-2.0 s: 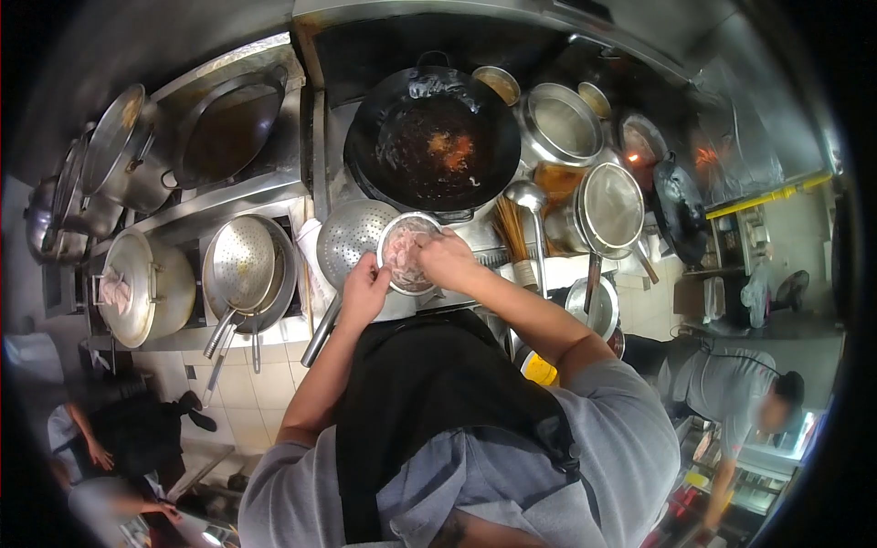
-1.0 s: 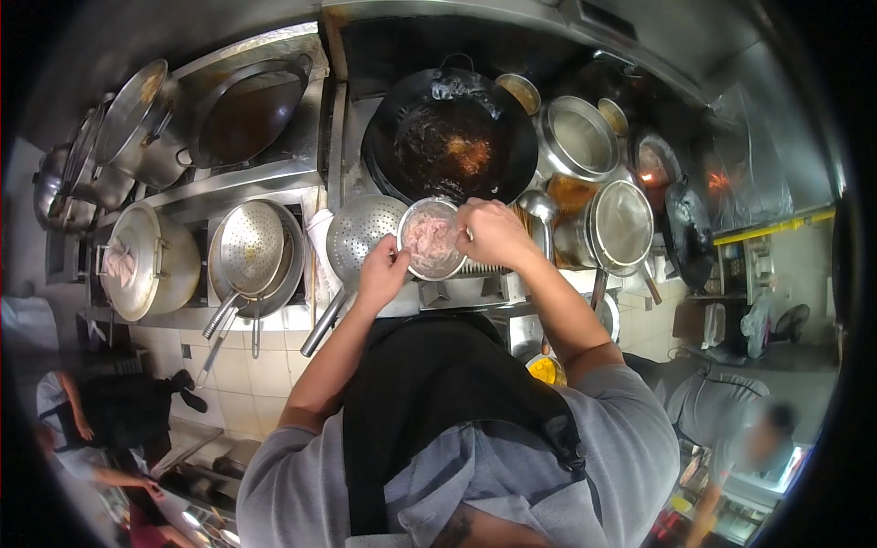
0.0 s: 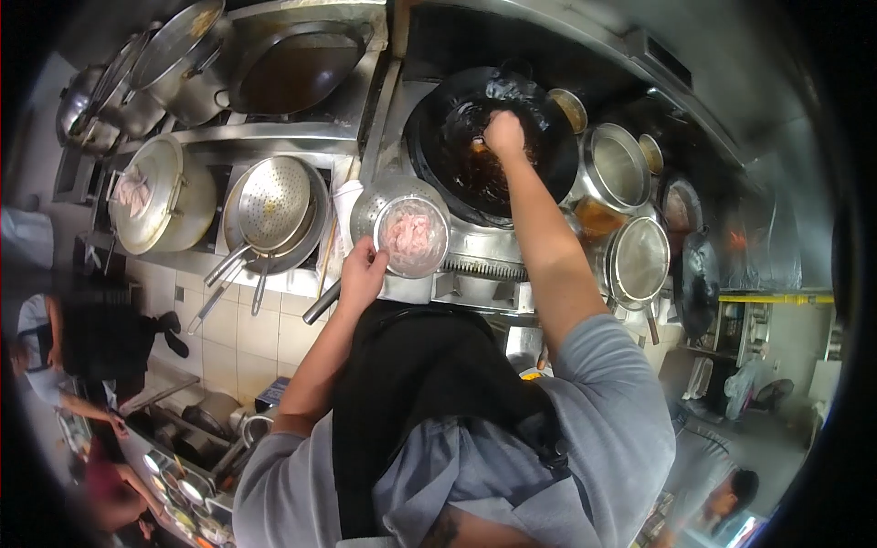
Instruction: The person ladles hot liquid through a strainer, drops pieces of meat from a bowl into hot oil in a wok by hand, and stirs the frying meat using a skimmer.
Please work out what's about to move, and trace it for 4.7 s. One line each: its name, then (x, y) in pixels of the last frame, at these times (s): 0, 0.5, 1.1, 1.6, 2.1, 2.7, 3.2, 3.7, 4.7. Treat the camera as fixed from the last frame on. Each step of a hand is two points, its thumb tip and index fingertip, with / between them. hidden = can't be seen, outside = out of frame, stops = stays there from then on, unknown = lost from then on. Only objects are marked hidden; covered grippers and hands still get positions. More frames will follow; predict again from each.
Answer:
small steel bowl of raw meat: (411, 237) (431, 235) (461, 252) (467, 245) (452, 241) (448, 234) (468, 242) (468, 240) (420, 237)
piece of meat: hidden hidden hidden (497, 245) (501, 183) (487, 172) hidden hidden hidden
piece of meat: hidden hidden hidden hidden hidden hidden hidden (487, 213) (505, 133)
left hand: (385, 247)/(375, 254) (403, 242)/(394, 249) (435, 252)/(421, 257) (439, 245)/(427, 251) (425, 243)/(415, 251) (422, 238)/(412, 244) (441, 244)/(429, 249) (439, 242)/(428, 247) (390, 250)/(388, 254)
right hand: (491, 119)/(494, 115) (449, 228)/(449, 227) (473, 250)/(478, 245) (510, 241)/(516, 237) (506, 180)/(512, 175) (452, 234)/(445, 229) (461, 246)/(464, 238) (504, 214)/(507, 205) (518, 99)/(525, 96)

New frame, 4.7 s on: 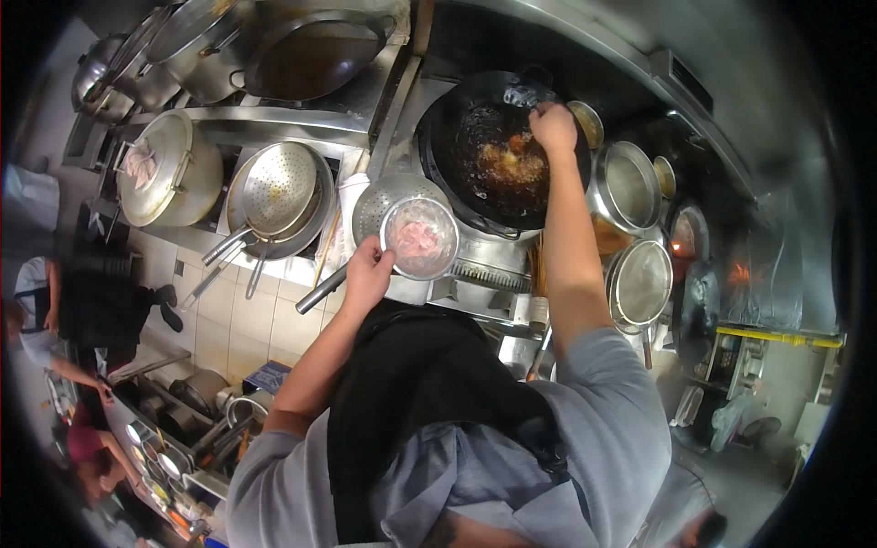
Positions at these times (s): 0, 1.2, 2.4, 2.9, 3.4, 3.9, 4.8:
small steel bowl of raw meat: (419, 238) (462, 243) (419, 254) (418, 241) (470, 262) (481, 267) (485, 258)
piece of meat: hidden (450, 240) (498, 141) hidden hidden hidden hidden
left hand: (388, 248)/(386, 253) (434, 242)/(420, 246) (391, 260)/(381, 266) (391, 247)/(380, 253) (445, 260)/(430, 261) (457, 263)/(441, 265) (458, 255)/(446, 255)
right hand: (535, 108)/(542, 105) (456, 238)/(464, 230) (499, 134)/(504, 140) (461, 205)/(460, 197) (472, 265)/(478, 266) (481, 282)/(490, 280) (488, 273)/(493, 271)

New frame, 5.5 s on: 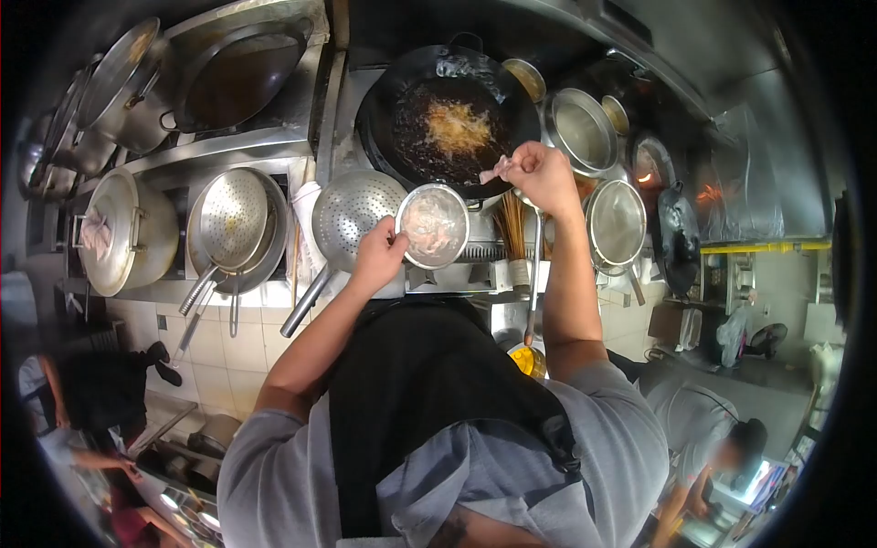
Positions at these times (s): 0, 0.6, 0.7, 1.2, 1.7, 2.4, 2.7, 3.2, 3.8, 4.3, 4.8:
small steel bowl of raw meat: (432, 226) (392, 235) (390, 237) (342, 294) (302, 382) (298, 387) (305, 382) (301, 376) (316, 330) (369, 297) (466, 412)
swivel faucet spout: hidden hidden hidden hidden (614, 55) (623, 56) (627, 74) stops
piece of meat: (495, 170) (421, 147) (422, 145) (422, 145) (422, 145) (422, 145) hidden hidden hidden hidden hidden
left hand: (405, 231)/(394, 237) (369, 247)/(365, 251) (370, 248)/(368, 253) (345, 308)/(344, 308) (335, 377)/(326, 375) (336, 384)/(326, 383) (338, 382)/(327, 381) (335, 387)/(322, 384) (317, 352)/(318, 349) (350, 311)/(347, 311) (450, 419)/(448, 416)
right hand: (507, 163)/(518, 166) (433, 121)/(437, 119) (451, 104)/(456, 100) (597, 137)/(597, 135) (568, 134)/(565, 134) (629, 60)/(630, 39) (656, 95)/(657, 94) (624, 89)/(626, 93) (612, 112)/(611, 112) (507, 259)/(505, 259) (482, 458)/(478, 451)

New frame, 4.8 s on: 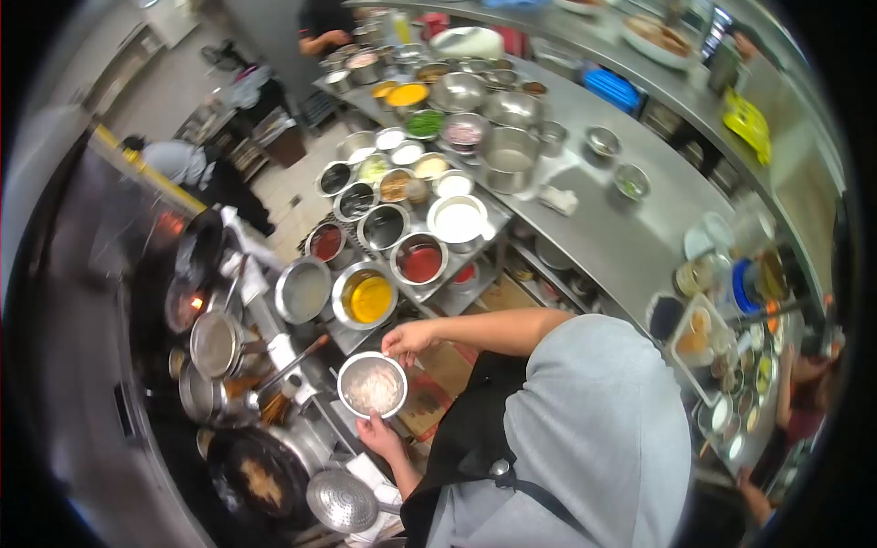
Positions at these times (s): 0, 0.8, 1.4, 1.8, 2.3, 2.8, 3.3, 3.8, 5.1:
small steel bowl of raw meat: (371, 385) (652, 154) (630, 157) (635, 146) stops
small steel bowl for brown food pieces: (600, 144) (600, 144) (600, 144) (600, 144) (604, 154) (598, 181) (561, 164) (597, 181) (597, 181)
left hand: (373, 408)/(373, 410) (506, 353)/(502, 357) (489, 409)/(490, 416) (493, 395)/(496, 402) (493, 403)/(495, 405) (485, 395)/(486, 401) (464, 407)/(469, 417) (430, 439)/(437, 437) (446, 388)/(448, 398)
right hand: (385, 351)/(387, 355) (665, 147)/(668, 143) (645, 156)/(644, 160) (632, 155)/(632, 146) (620, 162)/(612, 156) (626, 191)/(615, 184) (572, 186)/(564, 171) (457, 321)/(453, 321) (615, 186)/(623, 180)

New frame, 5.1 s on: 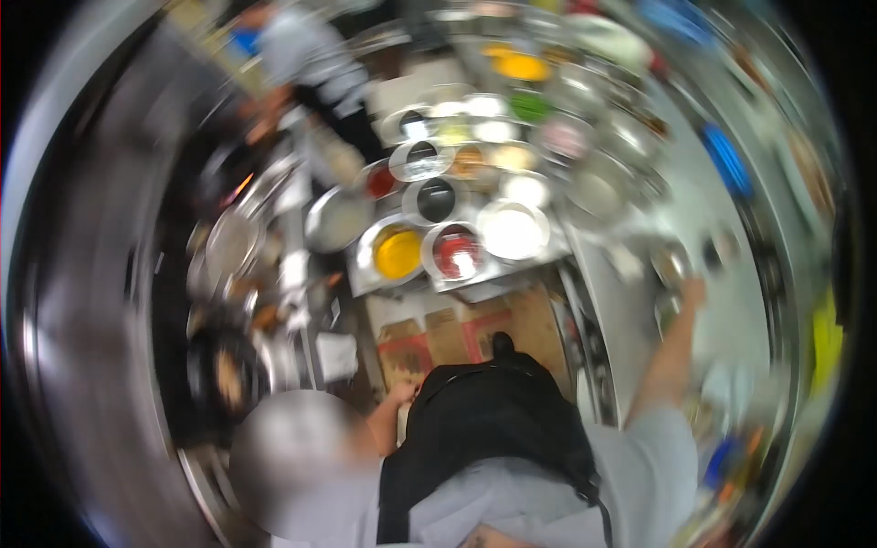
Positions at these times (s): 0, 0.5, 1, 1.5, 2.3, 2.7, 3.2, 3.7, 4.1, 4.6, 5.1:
small steel bowl for brown food pieces: (670, 263) (670, 263) (690, 239) (403, 312) (293, 411) (281, 405) (282, 394) (270, 409) (269, 425) (261, 440) (195, 420)
round fine-mesh skimmer: (230, 247) (230, 247) (230, 247) (230, 247) (228, 247) (198, 327) (214, 358) (203, 365) (166, 329) (173, 307) (189, 325)
small bunch of brown food pieces: hidden (671, 265) (691, 242) (399, 307) (294, 410) (282, 405) (284, 396) (271, 408) (270, 424) (263, 440) (196, 423)
left hand: (422, 379)/(419, 388) (423, 376)/(426, 381) (421, 359)/(423, 359) (366, 335)/(371, 337) (296, 430)/(300, 439) (287, 424)/(291, 431) (295, 413)/(298, 417) (282, 427)/(284, 429) (282, 442)/(283, 447) (276, 457)/(279, 460) (202, 437)/(209, 439)
right hand: (684, 273)/(694, 272) (681, 287)/(686, 288) (708, 247)/(711, 245) (419, 283)/(418, 280) (245, 275)/(244, 279) (225, 325)/(225, 323) (226, 339)/(227, 341) (220, 337)/(218, 335) (198, 326)/(196, 322) (206, 315)/(206, 312) (209, 315)/(211, 317)

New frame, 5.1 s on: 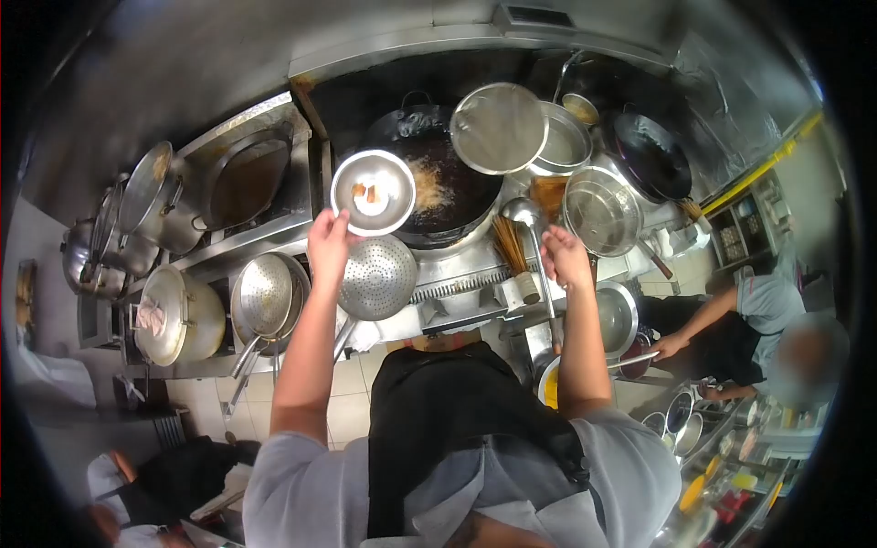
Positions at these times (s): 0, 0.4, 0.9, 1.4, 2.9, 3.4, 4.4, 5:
small steel bowl for brown food pieces: (373, 192) (429, 132) (399, 128) (366, 240) (357, 304) (362, 290) (364, 277) (364, 277)
round fine-mesh skimmer: (499, 129) (464, 167) (456, 167) (440, 161) (422, 167) (414, 170) (419, 163) (409, 166)
small bunch of brown food pieces: (366, 192) (429, 147) (453, 168) (439, 161) (417, 156) hidden hidden hidden
left hand: (345, 207)/(345, 223) (414, 140)/(408, 147) (385, 143)/(381, 148) (345, 265)/(349, 280) (345, 314)/(347, 327) (358, 300)/(362, 311) (429, 320)/(429, 331) (389, 312)/(411, 303)
right hand: (548, 230)/(544, 231) (517, 265)/(517, 263) (506, 248)/(506, 247) (466, 214)/(462, 214) (437, 210)/(434, 203) (437, 208)/(432, 207) (442, 216)/(437, 218) (438, 222)/(439, 223)

